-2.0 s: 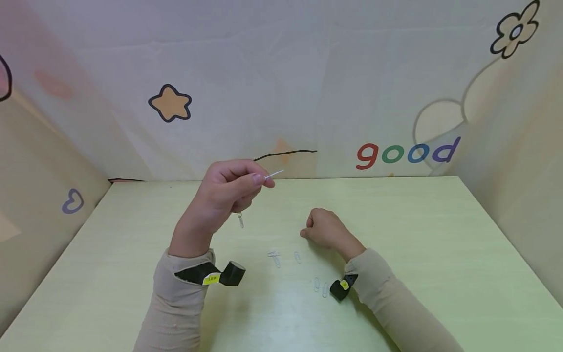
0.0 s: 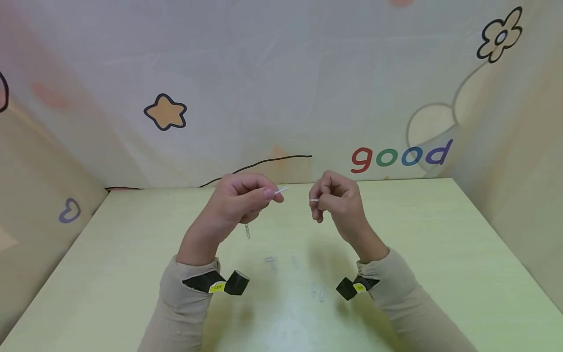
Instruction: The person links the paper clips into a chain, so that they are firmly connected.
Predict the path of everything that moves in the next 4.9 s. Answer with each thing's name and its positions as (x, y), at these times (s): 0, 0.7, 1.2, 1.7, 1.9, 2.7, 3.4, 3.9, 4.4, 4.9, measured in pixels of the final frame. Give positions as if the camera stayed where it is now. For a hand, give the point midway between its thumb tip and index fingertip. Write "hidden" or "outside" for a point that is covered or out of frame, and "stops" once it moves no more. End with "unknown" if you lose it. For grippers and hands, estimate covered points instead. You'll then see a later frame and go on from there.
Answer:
paper clip chain: (247, 229) (252, 229) (252, 229) (255, 232) (256, 233) (260, 236) (296, 232) (261, 240) (225, 219) (226, 219)
white paper clip: (314, 200) (310, 203) (306, 197) (301, 196) (301, 196) (315, 187) (308, 194) (305, 197) (256, 165) (259, 170)
left hand: (278, 197) (286, 198) (287, 199) (288, 195) (292, 199) (300, 205) (310, 206) (298, 208) (261, 180) (260, 183)
right hand: (325, 200) (314, 201) (307, 197) (308, 188) (310, 190) (322, 182) (315, 190) (317, 190) (302, 228) (296, 253)

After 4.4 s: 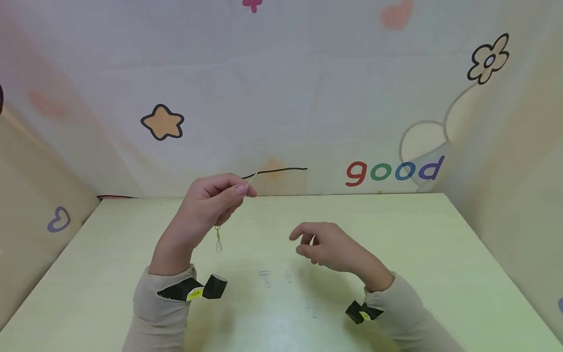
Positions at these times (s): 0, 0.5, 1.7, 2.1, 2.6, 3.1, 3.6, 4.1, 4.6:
paper clip chain: (218, 234) (220, 233) (228, 237) (239, 248) (247, 253) (250, 251) (254, 248) (255, 245) (276, 244)
white paper clip: (252, 179) (254, 184) (271, 195) (287, 213) (294, 218) hidden hidden hidden hidden
white paper clip: (288, 276) hidden (305, 216) (310, 214) (307, 216) (304, 217) (310, 218) (312, 218) (320, 220)
left hand: (256, 194) (255, 197) (269, 205) (283, 219) (288, 224) (292, 221) (293, 215) (291, 214) (303, 228)
right hand: (296, 242) (290, 266) (304, 216) (312, 216) (311, 217) (309, 220) (312, 218) (317, 219) (329, 218)

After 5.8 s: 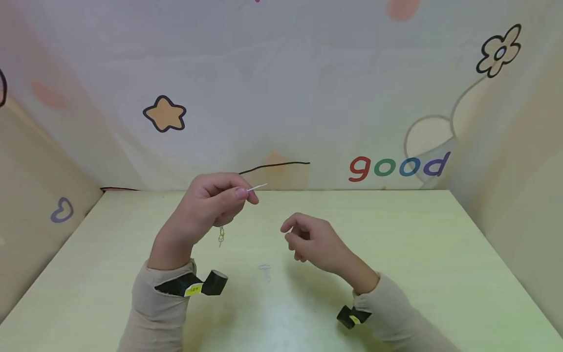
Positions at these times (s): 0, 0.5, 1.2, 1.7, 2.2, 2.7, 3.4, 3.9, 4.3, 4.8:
paper clip chain: (221, 233) (216, 229) (223, 234) (227, 235) (236, 245) (239, 247) (241, 249) (265, 243) (284, 240) (251, 247)
white paper clip: (258, 187) (246, 180) (255, 186) (272, 193) (286, 206) hidden hidden hidden hidden hidden
white paper clip: (264, 267) (264, 267) (273, 262) (278, 239) (293, 216) (298, 210) (308, 203) (310, 203) (310, 206) (302, 211)
left hand: (256, 197) (248, 190) (255, 196) (267, 200) (282, 212) (286, 214) (289, 216) (299, 220) (304, 220) (295, 216)
right hand: (288, 233) (271, 253) (284, 256) (285, 235) (301, 207) (308, 202) (318, 196) (320, 197) (317, 200) (312, 205)

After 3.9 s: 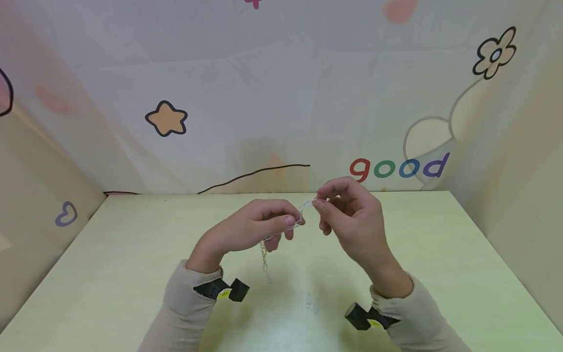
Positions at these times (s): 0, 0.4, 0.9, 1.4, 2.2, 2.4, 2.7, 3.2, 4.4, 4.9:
paper clip chain: (265, 244) (284, 242) (251, 248) (222, 237) (223, 237) (224, 236) (225, 238) (221, 237) (264, 244) (264, 244)
white paper clip: (308, 203) (307, 206) (300, 211) (272, 196) (266, 192) (268, 192) (269, 195) (272, 196) hidden hidden
white paper clip: (269, 279) (269, 279) (269, 279) (269, 279) (269, 279) (269, 279) (273, 263) (278, 236) (303, 202) (308, 201)
left hand: (299, 221) (303, 221) (294, 217) (269, 201) (262, 198) (263, 199) (265, 200) (268, 201) (293, 205) (293, 202)
right hand: (319, 199) (316, 202) (311, 206) (295, 219) (271, 268) (273, 271) (277, 271) (285, 232) (313, 206) (318, 205)

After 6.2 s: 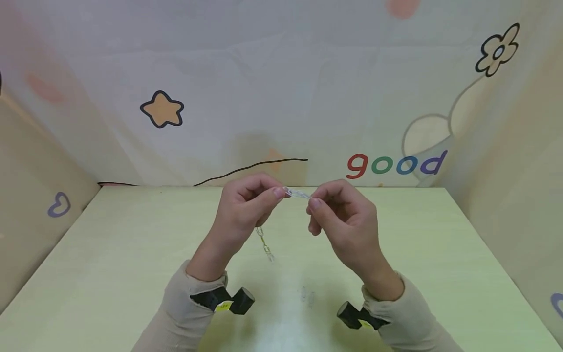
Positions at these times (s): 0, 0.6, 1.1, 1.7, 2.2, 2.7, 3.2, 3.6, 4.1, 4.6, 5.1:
paper clip chain: (262, 238) (276, 240) (258, 251) (218, 238) (221, 241) (226, 242) (226, 239) (227, 244) (231, 250) (239, 256) (245, 252)
white paper clip: (303, 196) (315, 200) (302, 211) (253, 181) (256, 185) (265, 190) (270, 194) (271, 195) (279, 201) (288, 201) hidden
white paper clip: (311, 298) (311, 298) (311, 298) (311, 298) (311, 298) (311, 298) (307, 296) (307, 298) (309, 272) (293, 213) (304, 202)
left hand: (285, 195) (303, 211) (291, 212) (249, 191) (251, 192) (257, 198) (263, 200) (266, 201) (272, 205) (280, 207) (288, 207)
right hand: (313, 202) (326, 203) (316, 214) (312, 251) (313, 290) (312, 287) (311, 285) (311, 288) (313, 259) (311, 202) (311, 198)

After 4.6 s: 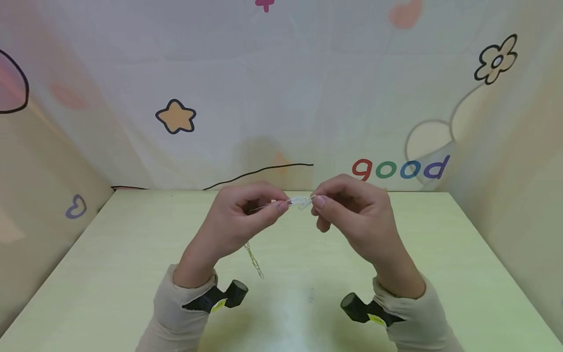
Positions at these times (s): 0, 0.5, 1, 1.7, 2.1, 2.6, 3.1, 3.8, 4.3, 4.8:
paper clip chain: (250, 252) (255, 249) (261, 250) (270, 250) (254, 244) (241, 245) (229, 244) (230, 247) (231, 249) (238, 248)
white paper clip: (305, 203) (312, 196) (320, 187) (305, 197) (294, 196) (286, 188) (279, 186) (282, 191) (281, 192) (285, 196)
white paper clip: (311, 294) (311, 294) (311, 294) (311, 294) (311, 294) (311, 294) (311, 294) (311, 294) (314, 287) (316, 279)
left hand: (289, 206) (296, 207) (302, 209) (298, 212) (291, 205) (282, 199) (275, 195) (277, 199) (277, 199) (281, 203)
right hand: (318, 201) (318, 198) (326, 190) (315, 200) (315, 203) (315, 240) (316, 274) (318, 283) stops

